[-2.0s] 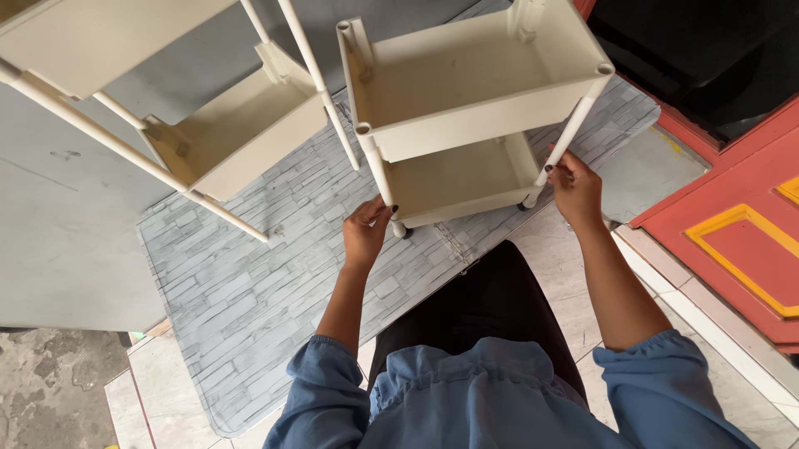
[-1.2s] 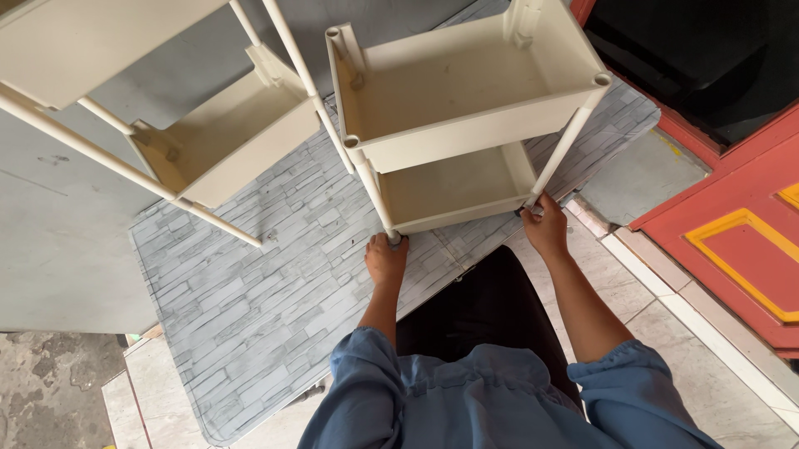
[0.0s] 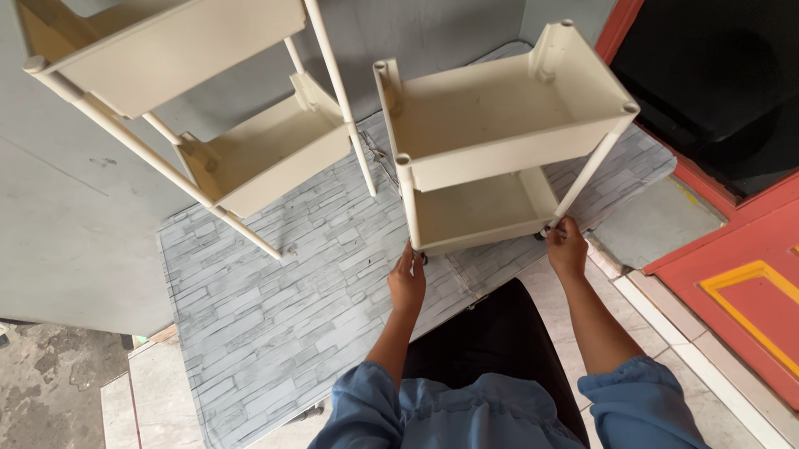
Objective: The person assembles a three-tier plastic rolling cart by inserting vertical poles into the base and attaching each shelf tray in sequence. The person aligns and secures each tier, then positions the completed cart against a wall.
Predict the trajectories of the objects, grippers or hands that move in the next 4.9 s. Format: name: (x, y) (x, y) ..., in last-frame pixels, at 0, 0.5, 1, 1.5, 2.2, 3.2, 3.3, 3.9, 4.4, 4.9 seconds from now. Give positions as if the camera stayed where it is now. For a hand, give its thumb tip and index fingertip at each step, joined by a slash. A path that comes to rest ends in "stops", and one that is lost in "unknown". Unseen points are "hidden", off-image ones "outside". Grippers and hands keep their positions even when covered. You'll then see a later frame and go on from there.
cream two-tray cart base with wheels: (492, 157) (471, 181) stops
cream two-tray cart section with pole legs: (225, 110) (225, 110) (225, 110) (206, 135) (154, 192) (134, 204) (107, 192) (38, 137) (228, 55) (435, 23)
left hand: (417, 256)/(410, 236) (404, 268)/(391, 247) (287, 286)/(259, 275) (252, 269)/(235, 258) (207, 308)/(202, 303) (198, 349)/(186, 334) (182, 355)/(167, 340) (137, 348)/(123, 340) (227, 286)/(220, 268) (350, 216)/(343, 194)
right hand: (550, 229)/(554, 220) (523, 260)/(540, 254) (375, 280)/(374, 271) (352, 208)/(358, 184) (333, 247)/(333, 220) (337, 262)/(331, 245) (328, 261)/(321, 245) (317, 260)/(312, 250) (434, 208)/(425, 191) (562, 161)/(566, 155)

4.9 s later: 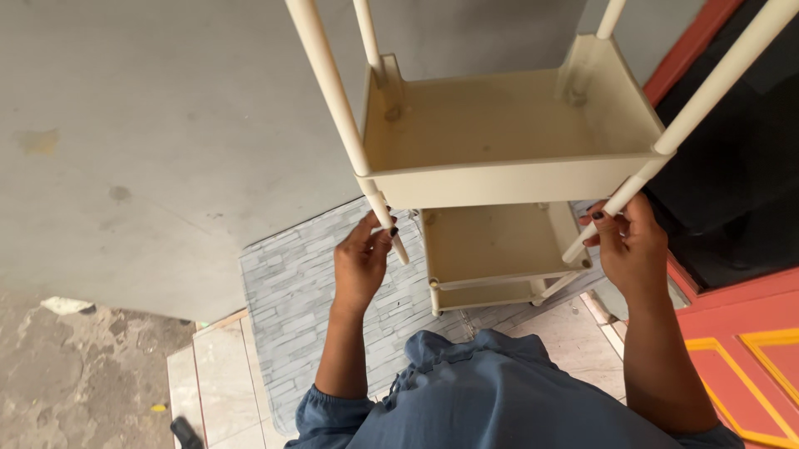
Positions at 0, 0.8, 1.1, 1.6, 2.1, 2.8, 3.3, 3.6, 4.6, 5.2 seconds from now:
cream two-tray cart section with pole legs: (499, 81) (493, 90) (494, 92) (495, 99) (500, 102) (488, 113) (486, 116) (487, 115) (485, 118) (492, 115)
left hand: (388, 232)/(384, 211) (393, 241)/(390, 218) (394, 241)/(390, 219) (401, 248)/(399, 227) (404, 255)/(401, 232) (409, 276)/(411, 263) (408, 282)/(410, 259) (410, 284)/(409, 263) (402, 281)/(404, 265) (405, 277)/(405, 261)
right hand: (597, 209)/(602, 204) (594, 212)/(597, 212) (595, 213)/(596, 213) (598, 211)/(600, 202) (598, 216)/(596, 205) (581, 227)/(577, 218) (572, 237)/(565, 238) (570, 237)/(565, 237) (568, 245)/(564, 247) (573, 245)/(569, 245)

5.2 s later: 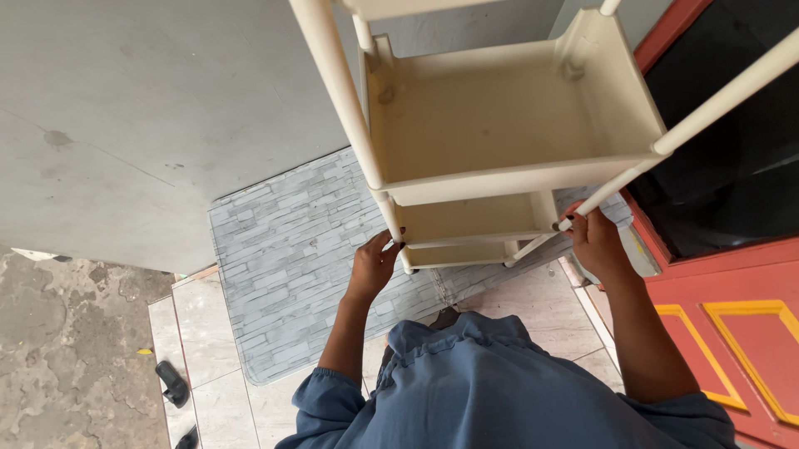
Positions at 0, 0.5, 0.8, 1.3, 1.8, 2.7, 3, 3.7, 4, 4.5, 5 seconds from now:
cream two-tray cart base with wheels: (468, 232) (468, 232) (464, 229) (439, 194) (413, 163) (397, 149) (401, 147) (423, 175) stops
cream two-tray cart section with pole legs: (497, 72) (491, 70) (487, 62) (447, 18) outside outside (369, 2) (383, 22) (387, 20) (383, 18) (393, 13)
left hand: (400, 245)/(400, 228) (394, 242)/(396, 226) (398, 238)/(394, 223) (367, 196)/(365, 181) (339, 151)/(338, 141) (453, 200)/(409, 173) (446, 193)/(434, 183) (397, 207)/(393, 193) stops
right hand: (571, 212)/(567, 212) (561, 217)/(552, 213) (555, 220)/(551, 213) (513, 192)/(511, 189) (469, 178)/(471, 176) (507, 137)/(511, 99) (482, 132)/(471, 109) (473, 153)/(462, 144) (477, 162)/(466, 154) (477, 161)/(465, 148) (477, 154)/(469, 146)

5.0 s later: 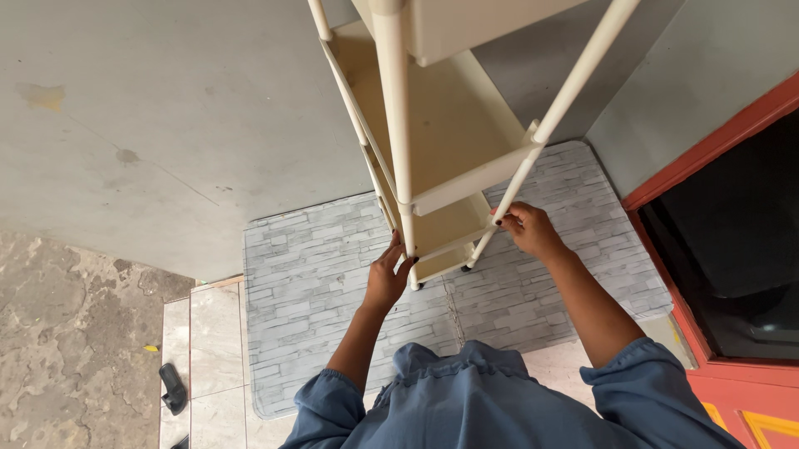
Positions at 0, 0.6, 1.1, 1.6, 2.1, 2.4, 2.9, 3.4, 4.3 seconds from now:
cream two-tray cart base with wheels: (444, 237) (448, 235) (451, 237) (449, 237) (450, 235) (447, 235) (440, 237) (444, 239) (431, 228)
cream two-tray cart section with pole legs: (437, 81) (439, 78) (444, 87) (439, 80) (437, 84) (439, 84) (436, 93) (442, 99) (450, 91)
left hand: (412, 261)/(410, 248) (421, 242)/(417, 229) (432, 229)/(418, 255) (435, 233)/(420, 254) (430, 229)/(416, 252) (432, 234)/(417, 253) (423, 250)/(414, 247) (422, 262)/(412, 257) (381, 239)/(379, 219)
right hand: (500, 220)/(493, 211) (496, 208)/(494, 198) (492, 192)/(504, 214) (492, 195)/(505, 215) (490, 193)/(499, 215) (489, 194)/(501, 215) (487, 212)/(494, 209) (493, 223)/(493, 216) (430, 267)/(434, 242)

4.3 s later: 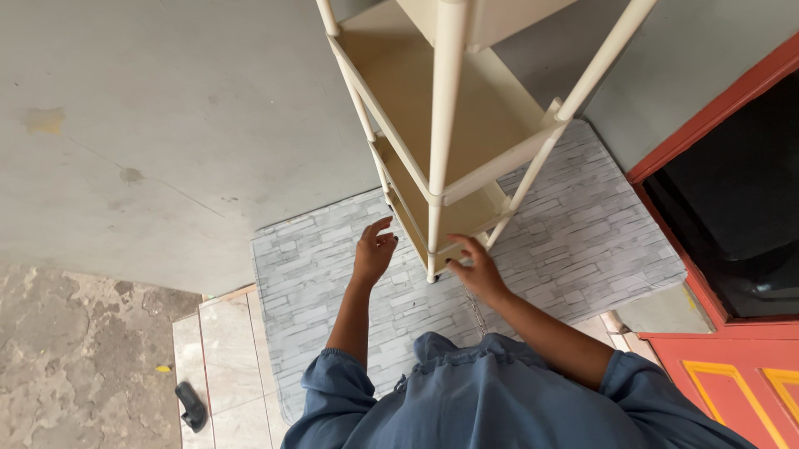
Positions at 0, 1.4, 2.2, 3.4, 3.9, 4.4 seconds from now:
cream two-tray cart base with wheels: (443, 222) (460, 217) (463, 228) (459, 217) (448, 205) (447, 206)
cream two-tray cart section with pole legs: (452, 81) (470, 71) (476, 78) (459, 81) (456, 76) (475, 79)
left hand: (393, 238)/(389, 217) (402, 211)/(390, 196) (401, 204)/(395, 229) (418, 252)/(411, 233) (381, 250)/(375, 232) (370, 208)/(357, 186)
right hand: (447, 262)/(448, 237) (529, 210)/(533, 193) (534, 197)/(544, 219) (514, 207)/(532, 172) (430, 248)/(430, 228) (433, 251)/(437, 244)

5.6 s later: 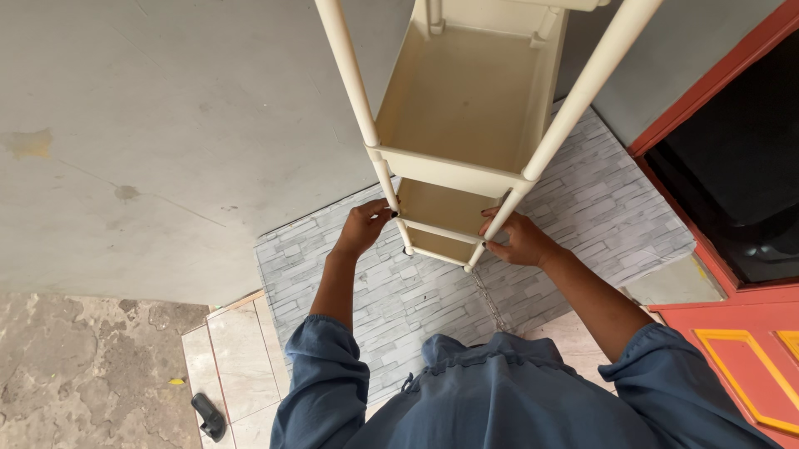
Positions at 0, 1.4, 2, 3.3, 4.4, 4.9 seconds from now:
cream two-tray cart base with wheels: (444, 224) (443, 220) (449, 221) (471, 206) (470, 205) (474, 211)
cream two-tray cart section with pole legs: (472, 69) (461, 62) (478, 66) (479, 44) (476, 48) (489, 48)
left hand: (390, 213)/(396, 202) (405, 183)/(399, 203) (404, 216)/(403, 205) (452, 189)/(441, 216) (446, 189)/(442, 215) (458, 199)/(443, 222)
right hand: (488, 246)/(484, 237) (479, 231)/(483, 221) (490, 233)/(489, 223) (526, 159)/(532, 184) (519, 162)/(527, 184) (526, 172)/(536, 188)

